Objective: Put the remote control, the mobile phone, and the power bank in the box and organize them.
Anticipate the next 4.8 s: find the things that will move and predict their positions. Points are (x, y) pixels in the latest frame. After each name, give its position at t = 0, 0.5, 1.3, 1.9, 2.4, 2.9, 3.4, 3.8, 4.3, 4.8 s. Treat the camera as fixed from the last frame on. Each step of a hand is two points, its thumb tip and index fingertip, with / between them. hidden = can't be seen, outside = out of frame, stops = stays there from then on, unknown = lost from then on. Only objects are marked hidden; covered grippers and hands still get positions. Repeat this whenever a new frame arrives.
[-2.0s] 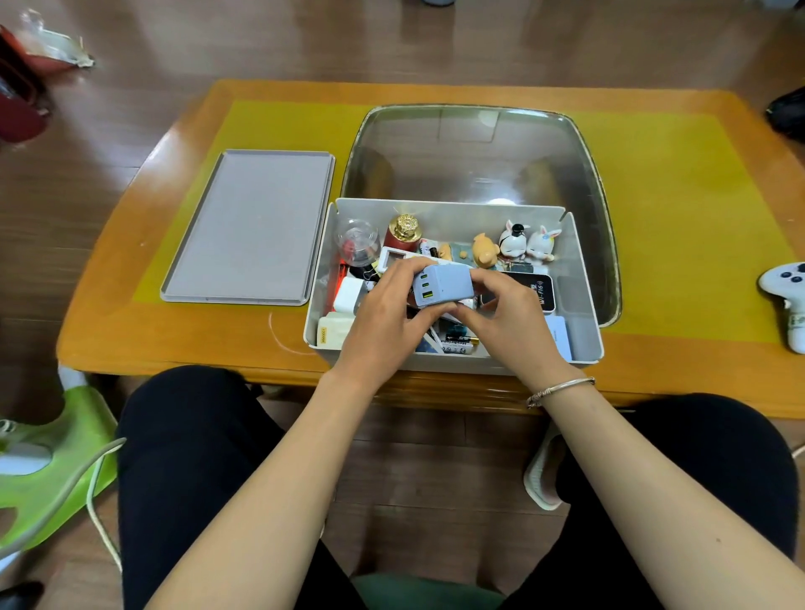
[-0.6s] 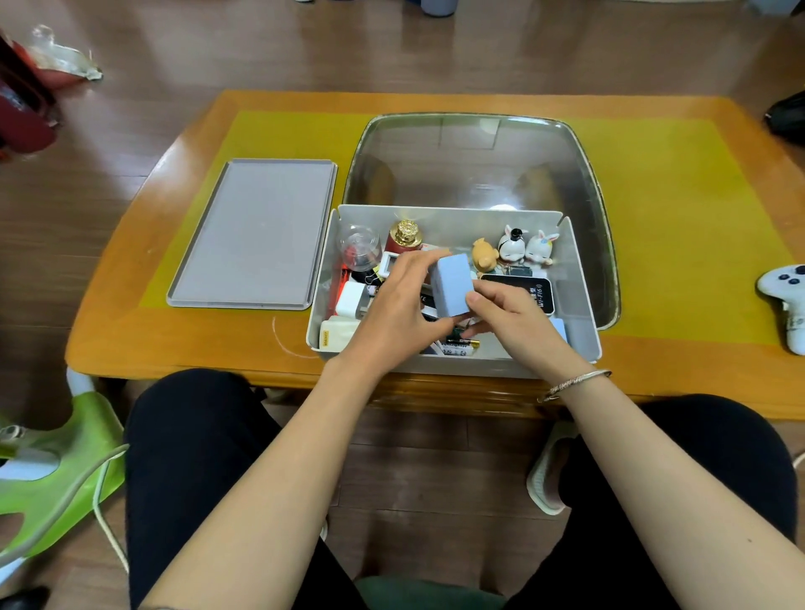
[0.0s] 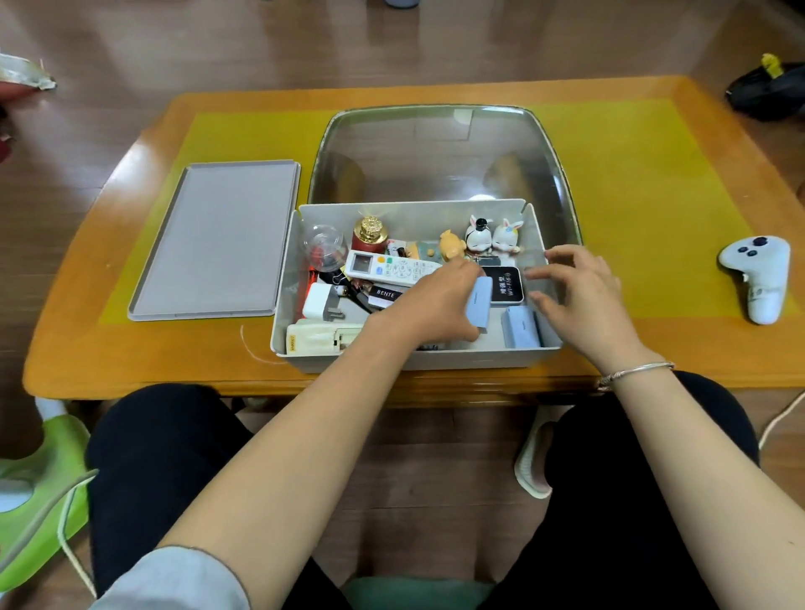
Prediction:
light blue USB charger: (479, 303) (496, 323) stops
white plug charger: (321, 301) (321, 301) (321, 301) (321, 301) (321, 301) (322, 294) (330, 293) (349, 262) (413, 286) (423, 280)
left hand: (478, 333)/(478, 283) (520, 332)/(492, 304) (488, 346)/(497, 331) (499, 353)/(501, 325) (478, 355)/(467, 313) (324, 295)/(311, 269) (334, 283)/(320, 272) (341, 263)/(336, 235) (396, 273)/(397, 260) (438, 298)/(417, 259)
right hand: (534, 296)/(528, 275) (538, 292)/(529, 275) (529, 303)/(497, 295) (522, 312)/(492, 296) (481, 293)/(475, 281) (415, 311)/(425, 294) (418, 306)/(409, 297) (419, 289)/(410, 275) (432, 285)/(423, 254) (433, 296)/(436, 268)

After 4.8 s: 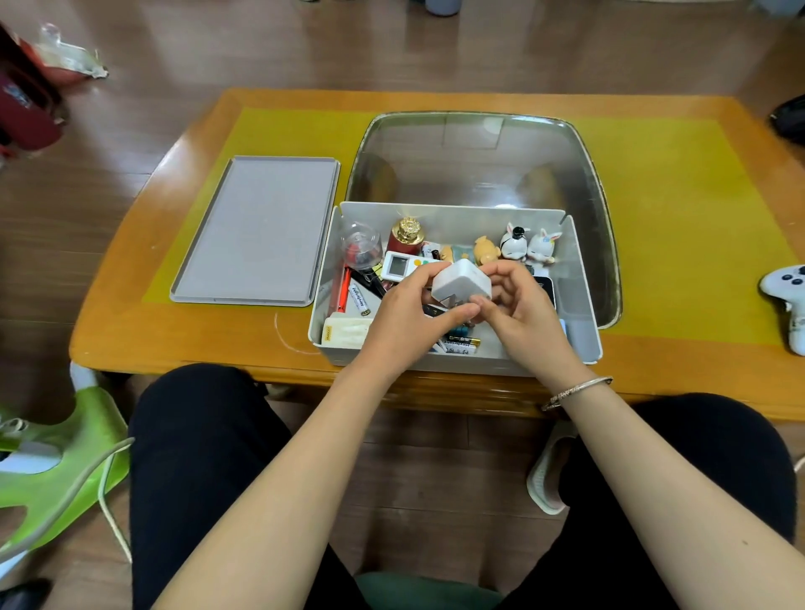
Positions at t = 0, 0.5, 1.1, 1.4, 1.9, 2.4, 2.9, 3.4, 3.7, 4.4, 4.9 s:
white plug charger: (460, 283) (467, 301) (470, 305) (472, 298) (486, 309) (559, 303) (559, 341) (562, 336) stops
left hand: (476, 302)/(457, 262) (474, 321)/(454, 265) (449, 319)/(455, 295) (469, 328)/(462, 271) (486, 334)/(474, 281) (551, 372)/(529, 307) (527, 360)/(524, 333) (527, 360)/(535, 334) (529, 359)/(537, 334) (529, 364)/(528, 332) (353, 296)/(352, 275)
right hand: (469, 299)/(475, 272) (469, 292)/(462, 288) (470, 282)/(456, 299) (475, 292)/(472, 276) (477, 342)/(474, 289) (556, 330)/(550, 287) (563, 349)/(544, 330) (571, 313)/(538, 306) (576, 315)/(536, 302) (543, 299)/(529, 287) (443, 323)/(442, 306)

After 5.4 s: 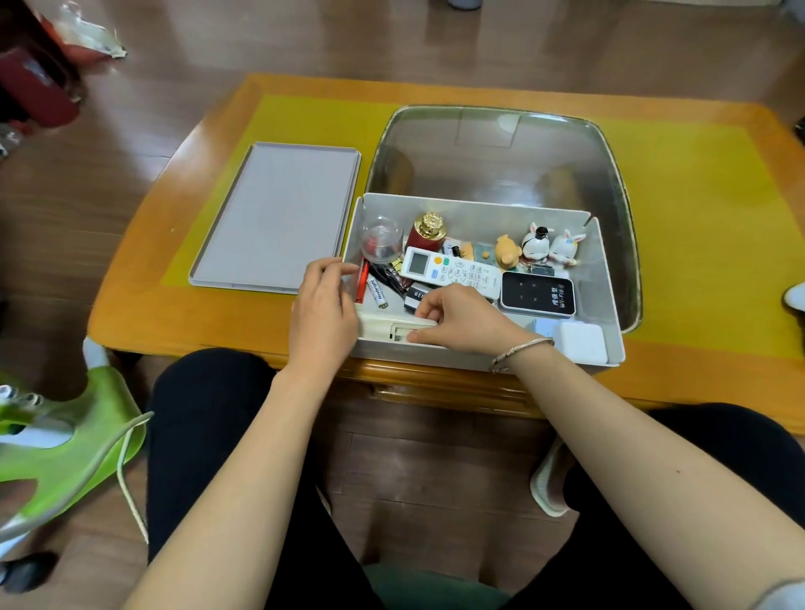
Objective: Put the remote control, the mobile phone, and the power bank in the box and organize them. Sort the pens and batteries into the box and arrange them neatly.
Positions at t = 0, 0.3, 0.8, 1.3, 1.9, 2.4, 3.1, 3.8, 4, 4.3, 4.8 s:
beige remote control: (392, 326) (433, 276) (433, 295) (433, 320) (485, 339) stops
white remote control: (452, 272) (452, 272) (452, 272) (452, 272) (411, 294) (454, 265) (456, 278) (536, 281) (536, 281) hidden hidden
small clear plastic jar: (381, 239) (381, 239) (381, 239) (381, 239) (381, 239) (381, 239) (381, 239) (409, 246) (414, 254) (430, 245) (456, 259)
gray storage box: (479, 283) (479, 283) (479, 283) (479, 283) (479, 283) (479, 283) (479, 282) (525, 285) stops
left hand: (340, 287)/(351, 267) (339, 285)/(350, 263) (342, 283)/(352, 265) (341, 282)/(351, 266) (344, 284)/(353, 267) (343, 282)/(352, 266) (350, 282)/(341, 243) (398, 304)/(382, 252) (396, 294)/(384, 252) (405, 298)/(388, 249) (469, 280)/(446, 223)
right hand: (404, 337)/(414, 326) (450, 283)/(455, 275) (455, 301)/(468, 290) (426, 307)/(435, 305) (445, 314)/(432, 271) (480, 292)/(480, 249) (458, 304)/(462, 265) (401, 263)/(409, 233) (410, 266)/(409, 236) (418, 267)/(425, 222) (476, 253)/(454, 255)

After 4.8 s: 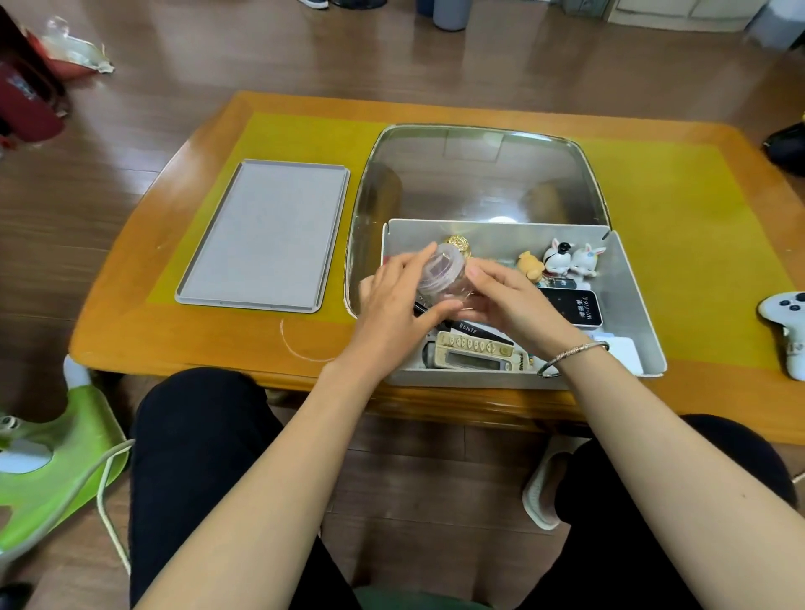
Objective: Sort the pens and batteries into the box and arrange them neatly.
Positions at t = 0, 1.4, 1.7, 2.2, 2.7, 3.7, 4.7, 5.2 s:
white remote control: hidden hidden hidden (506, 301) (503, 299) (538, 301) (569, 301) (569, 301)
small clear plastic jar: (444, 275) (469, 302) (478, 295) (425, 273) (412, 268) (387, 266) (421, 284) (418, 280)
pink binder clip: hidden hidden hidden hidden hidden hidden (486, 275) (423, 286)
left hand: (457, 297)/(433, 241) (470, 332)/(476, 268) (486, 326)/(475, 265) (439, 297)/(412, 235) (424, 293)/(391, 239) (405, 291)/(363, 246) (427, 307)/(409, 253) (432, 302)/(403, 252)
right hand: (463, 270)/(442, 272) (474, 273)/(457, 282) (476, 293)/(468, 268) (530, 305)/(567, 292) (536, 302)/(537, 284) (538, 290)/(543, 276) (487, 289)/(485, 273) (462, 250)/(463, 245)

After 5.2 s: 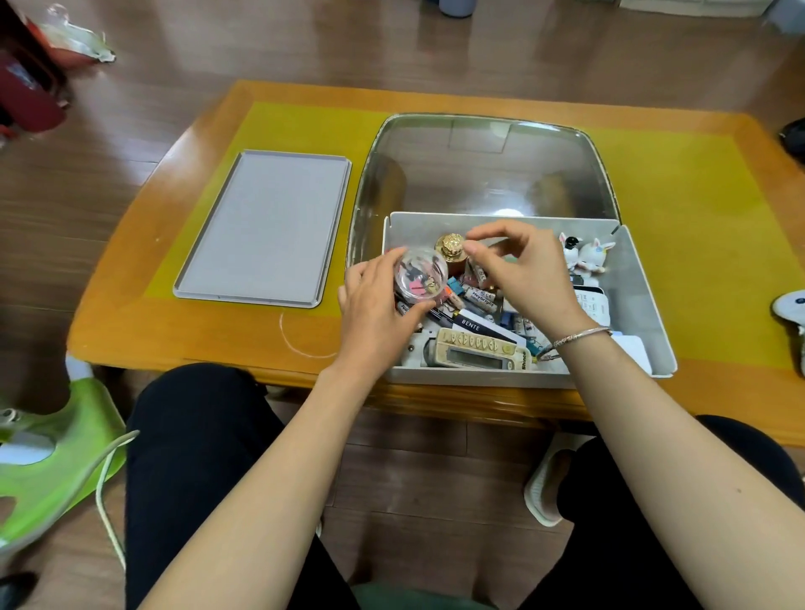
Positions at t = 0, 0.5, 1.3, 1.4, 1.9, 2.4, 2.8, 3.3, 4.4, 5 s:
small clear plastic jar: (420, 275) (373, 261) (380, 260) (380, 260) (384, 261) (408, 266) (442, 281) (445, 287) (401, 254) (406, 269)
pink binder clip: (425, 282) (369, 271) (377, 273) (376, 273) (381, 273) (403, 278) (433, 293) (441, 300) (402, 270) (406, 284)
yellow binder clip: hidden (431, 286) (449, 280) (457, 273) hidden hidden hidden hidden (394, 260) (399, 273)
left hand: (434, 298)/(404, 246) (392, 284)/(349, 241) (402, 282)/(353, 240) (402, 282)/(352, 239) (405, 285)/(357, 241) (431, 288)/(385, 245) (440, 305)/(430, 252) (457, 313)/(430, 256) (422, 276)/(375, 232) (421, 294)/(388, 243)
right hand: (466, 244)/(467, 240) (444, 297)/(433, 281) (457, 279)/(464, 278) (464, 272)/(472, 274) (488, 281)/(486, 279) (483, 284)/(483, 288) (509, 277)/(513, 279) (462, 281)/(460, 271) (508, 279)/(506, 274) (456, 292)/(464, 286)

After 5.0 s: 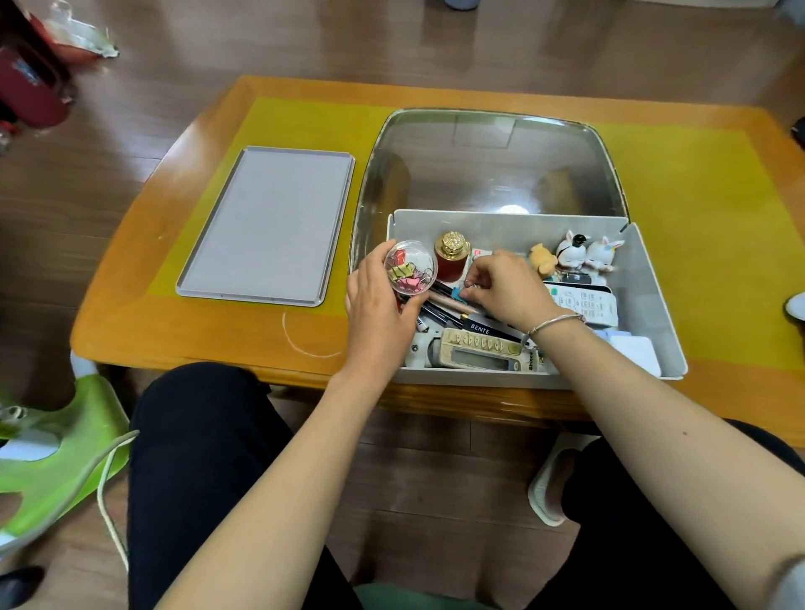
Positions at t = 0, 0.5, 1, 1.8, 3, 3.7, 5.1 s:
small clear plastic jar: (410, 268) (408, 264) (406, 264) (413, 266) (480, 308) (458, 278) (465, 292)
yellow binder clip: (402, 272) (404, 268) (400, 269) (407, 271) (470, 312) hidden hidden
blue binder clip: hidden (543, 347) (545, 356) (528, 346) (485, 306) (462, 274) (472, 290)
left hand: (426, 293)/(392, 241) (428, 288)/(387, 238) (428, 285)/(382, 238) (433, 290)/(394, 242) (491, 335)/(472, 277) (476, 302)/(443, 257) (486, 315)/(451, 260)
right hand: (460, 291)/(469, 285) (535, 323)/(547, 345) (540, 313)/(552, 337) (525, 355)/(537, 346) (505, 280)/(505, 270) (550, 290)/(545, 288) (538, 299)/(530, 297)

